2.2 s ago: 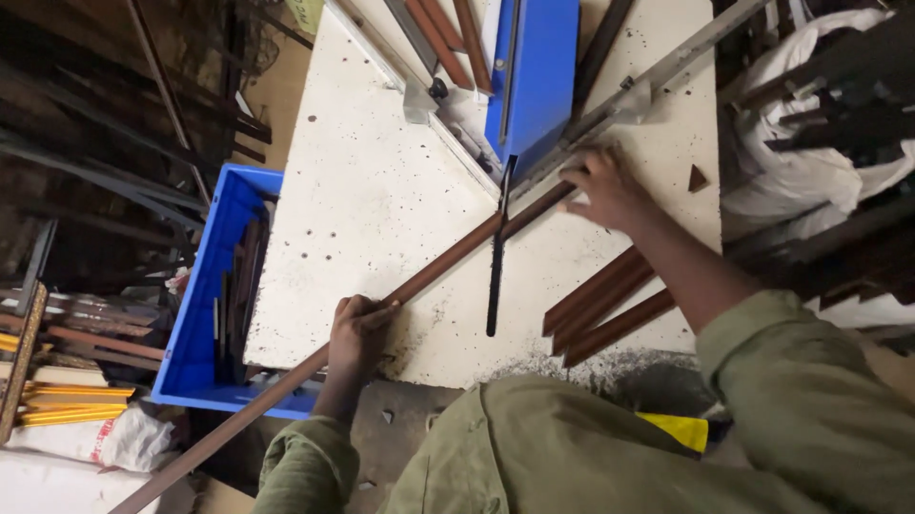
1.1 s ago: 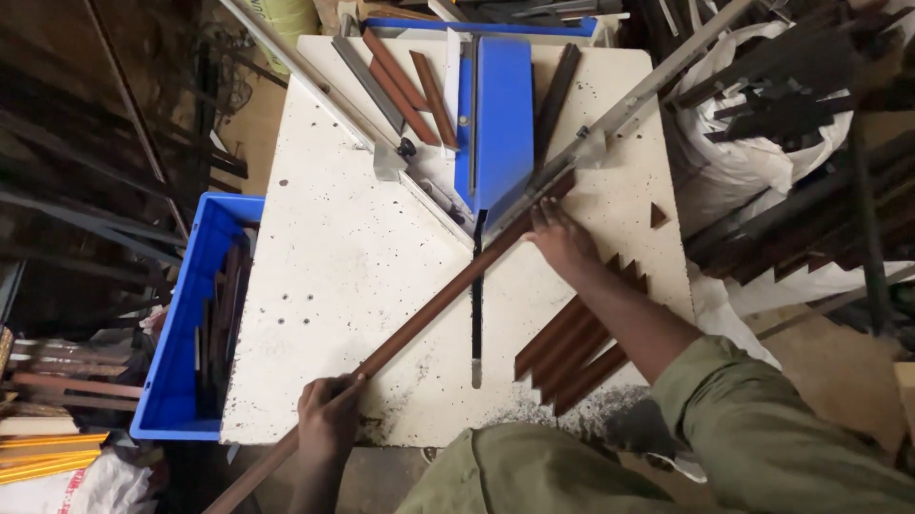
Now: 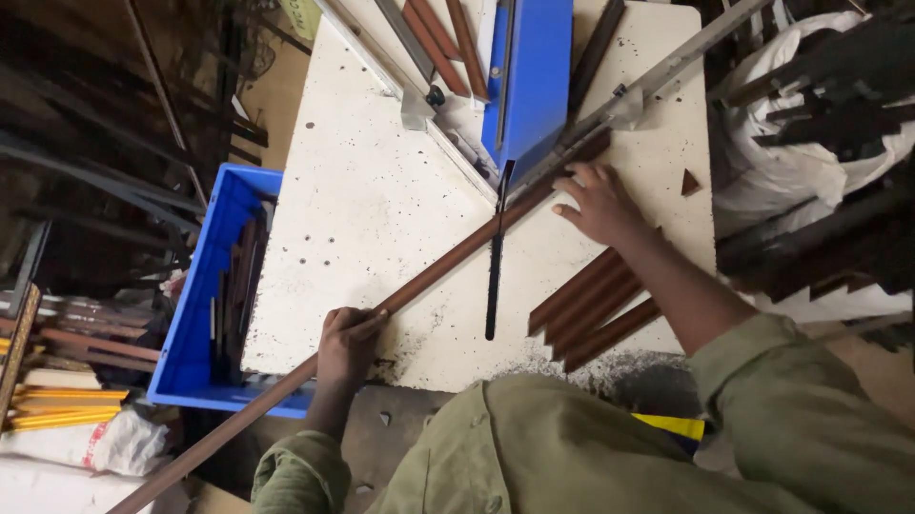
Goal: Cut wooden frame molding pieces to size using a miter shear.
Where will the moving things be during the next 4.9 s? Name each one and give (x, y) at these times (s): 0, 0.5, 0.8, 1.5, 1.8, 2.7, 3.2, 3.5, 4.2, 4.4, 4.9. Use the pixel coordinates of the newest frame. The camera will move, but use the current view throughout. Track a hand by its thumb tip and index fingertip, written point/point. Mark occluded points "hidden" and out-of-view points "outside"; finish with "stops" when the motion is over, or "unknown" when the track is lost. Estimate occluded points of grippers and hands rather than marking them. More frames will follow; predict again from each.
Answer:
brown molding stock strip: (375, 317) (330, 363) (375, 345) (414, 302) (404, 298) (317, 359) (426, 294) (417, 290) (389, 295) (389, 294) (343, 345)
short brown molding piece: (555, 178) (593, 211) (604, 281) stops
short brown molding piece: hidden hidden hidden hidden hidden (588, 246) (610, 244) stops
left hand: (382, 325)/(388, 312) (389, 327)/(395, 314) (456, 297)/(458, 293) (382, 333)/(390, 313) (387, 319)/(393, 303) (394, 317)/(400, 302) (424, 304)/(430, 292) (392, 320)/(395, 308) (398, 297)/(401, 287) (400, 299)/(402, 286) (416, 305)/(421, 289)
right hand: (555, 208)/(555, 181) (535, 277)/(539, 241) (522, 267)/(519, 232) (589, 182)/(595, 168) (595, 173)/(604, 162) (571, 253)/(576, 232) (553, 214)/(556, 184) (558, 194)/(572, 173) (562, 175)/(584, 158) (561, 177)/(570, 156) (561, 244)/(569, 233)

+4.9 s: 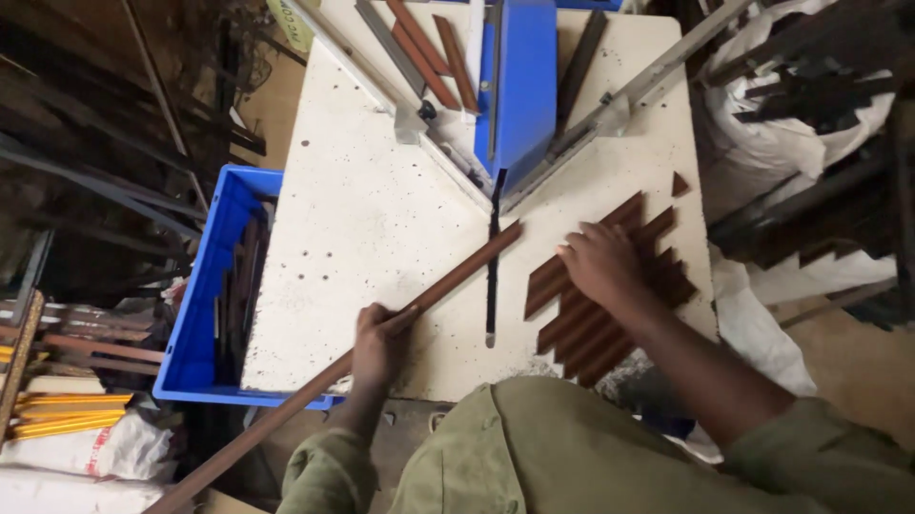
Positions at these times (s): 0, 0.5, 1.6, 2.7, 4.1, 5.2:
brown molding stock strip: (343, 366) (409, 310) (380, 322) (410, 312) (350, 351) (443, 268)
short brown molding piece: (586, 240) (585, 258) stops
short brown molding piece: hidden hidden hidden hidden (539, 212) (573, 239)
left hand: (414, 322)/(419, 305) (413, 316)/(420, 301) (392, 322)/(395, 306) (433, 309)/(436, 293) (401, 317)/(404, 297) (365, 352)/(364, 335)
right hand: (558, 254)/(565, 242) (535, 213)/(553, 183) (551, 189)/(563, 165) (534, 220)/(546, 188) (577, 180)/(579, 173) (531, 218)/(541, 186)

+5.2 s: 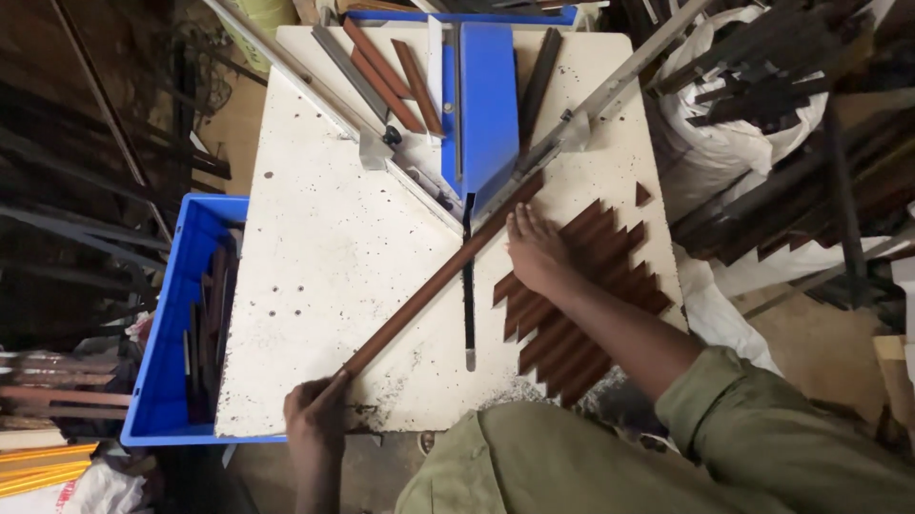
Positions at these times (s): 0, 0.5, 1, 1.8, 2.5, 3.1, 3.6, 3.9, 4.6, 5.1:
brown molding stock strip: (422, 297) (453, 270) (453, 267) (394, 335) (477, 266) (505, 223) (508, 209) (517, 198) (517, 227) (426, 233)
short brown molding piece: hidden hidden hidden (524, 223) (549, 256) hidden hidden hidden hidden hidden
left hand: (346, 389)/(345, 372) (375, 355)/(377, 342) (375, 350)/(378, 336) (339, 401)/(336, 374) (432, 319)/(432, 301) (386, 365)/(373, 344) (324, 343)/(314, 326) (327, 334)/(320, 316) (347, 345)/(345, 327) (423, 246)/(407, 218)
right hand: (506, 242)/(513, 210) (537, 218)/(541, 186) (543, 194)/(534, 183) (541, 226)/(506, 218) (528, 268)/(520, 251) (515, 229)/(526, 199) (506, 227)/(526, 187) (506, 218)/(525, 183) (562, 227)/(551, 213) (540, 289)/(534, 266)

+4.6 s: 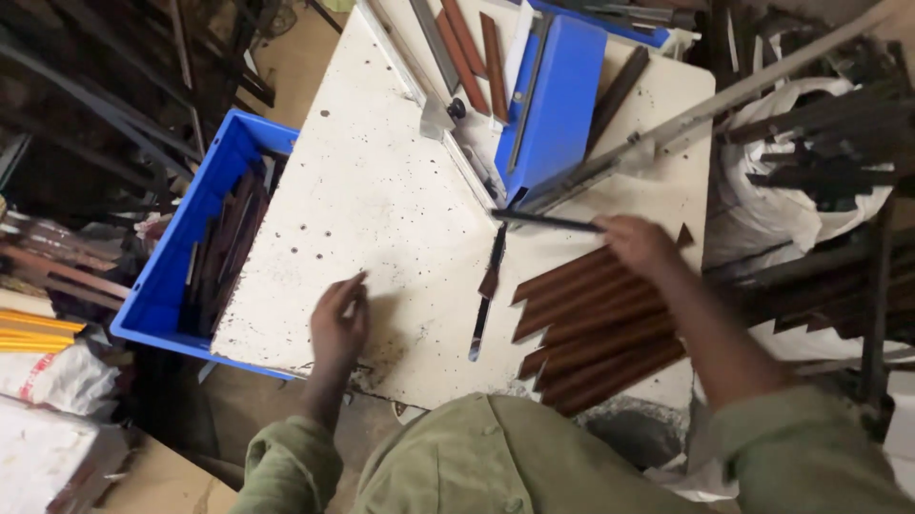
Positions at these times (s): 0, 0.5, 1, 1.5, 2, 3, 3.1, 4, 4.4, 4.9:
brown molding stock strip: (558, 223) (467, 205) (473, 176) (468, 164) (390, 237) (373, 222) (373, 222) (359, 265) (312, 264) (312, 264)
short brown molding piece: (583, 290) (583, 290) (583, 290) (583, 290) (583, 290) (583, 290) (583, 290) (577, 249) (446, 218) (463, 180)
short brown molding piece: (576, 274) (576, 274) (576, 274) (576, 274) (573, 239) (468, 180) (469, 175) (373, 270) (327, 258) (327, 258)
left hand: (367, 293)/(369, 274) (462, 217)/(453, 184) (475, 206)/(458, 148) (481, 195)/(461, 138) (404, 254)/(410, 214) (476, 210)/(453, 153) (478, 201)/(455, 146) (384, 301)/(401, 254) (454, 236)/(441, 205) (473, 214)/(452, 160)
right hand: (604, 235)/(596, 219) (570, 289)/(569, 266) (647, 305)/(646, 287) (643, 282)/(640, 264) (630, 232)/(633, 221) (655, 303)/(656, 286) (663, 303)/(663, 286) (632, 243)/(631, 231) (543, 251)/(539, 234) (669, 300)/(670, 284)

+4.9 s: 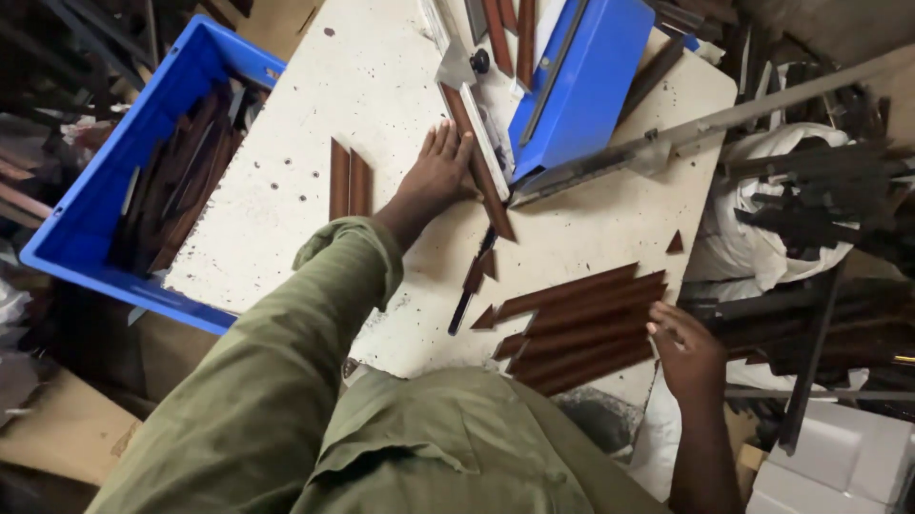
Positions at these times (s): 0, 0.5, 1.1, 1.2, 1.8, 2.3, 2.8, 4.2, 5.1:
short brown molding piece: (593, 310) (593, 310) (593, 310) (593, 310) (593, 310) (593, 310) (593, 310) (543, 261) (484, 183)
short brown molding piece: (568, 291) (568, 291) (560, 252) (504, 251) (469, 177) (471, 176) (476, 170) (363, 233) (371, 183)
short brown molding piece: (478, 161) (477, 144) (348, 227) (343, 223) (346, 215) stops
left hand: (475, 197)/(466, 135) (480, 186)/(472, 120) (375, 255)/(377, 219) (400, 255)/(400, 216) (461, 194)/(452, 161) (464, 199)/(461, 162) (468, 192)/(468, 139) (392, 255)/(396, 229) (479, 196)/(472, 139)
right hand: (651, 326)/(656, 311) (643, 303)/(643, 287) (611, 270)/(606, 249) (569, 269)/(565, 249) (611, 332)/(617, 315) (615, 341)/(620, 324) (612, 346)/(618, 329) (584, 272)/(590, 259) (646, 347)/(649, 333)

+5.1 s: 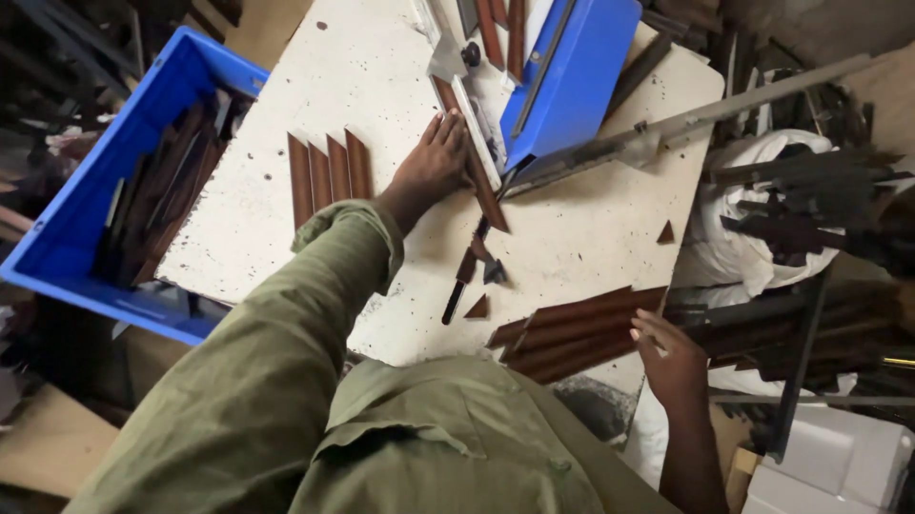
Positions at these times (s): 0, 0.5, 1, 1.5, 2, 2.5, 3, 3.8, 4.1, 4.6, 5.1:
brown molding stock strip: (300, 193) (300, 193) (265, 210) (255, 221) stops
short brown molding piece: (575, 336) (575, 336) (575, 336) (575, 336) (575, 336) (575, 336) (575, 336) (575, 336) (575, 336) (575, 336) (565, 274)
short brown molding piece: (565, 321) (565, 321) (565, 321) (565, 321) (565, 321) (560, 316) (549, 305) (466, 167) (466, 161) (463, 147) (372, 199)
short brown molding piece: (472, 157) (474, 143) (351, 228) (327, 220) stops
short brown molding piece: (359, 174) (359, 174) (332, 242) (308, 206) stops
short brown molding piece: (340, 178) (340, 178) (311, 223) (290, 208) stops
short brown molding piece: (320, 188) (320, 188) (285, 216) (268, 220) stops
short brown molding piece: (589, 307) (593, 302) (566, 247) (450, 187) (473, 154) (467, 145) (384, 210) (357, 176) stops
left hand: (471, 185)/(463, 127) (466, 164)/(471, 132) (355, 214)/(377, 203) (438, 204)/(450, 163) (471, 181)/(463, 119) (465, 168)/(465, 127) (368, 199)/(391, 189) (447, 183)/(459, 146) (469, 188)/(456, 132) (466, 177)/(466, 132) (364, 225)/(392, 203)
right hand: (636, 332)/(639, 319) (637, 306)/(631, 278) (610, 280)/(604, 254) (559, 302)/(564, 281) (633, 330)/(641, 311) (618, 304)/(609, 282) (611, 305)/(611, 291) (595, 305)/(599, 289) (630, 335)/(634, 318) (630, 347)/(628, 317) (602, 308)/(603, 283)

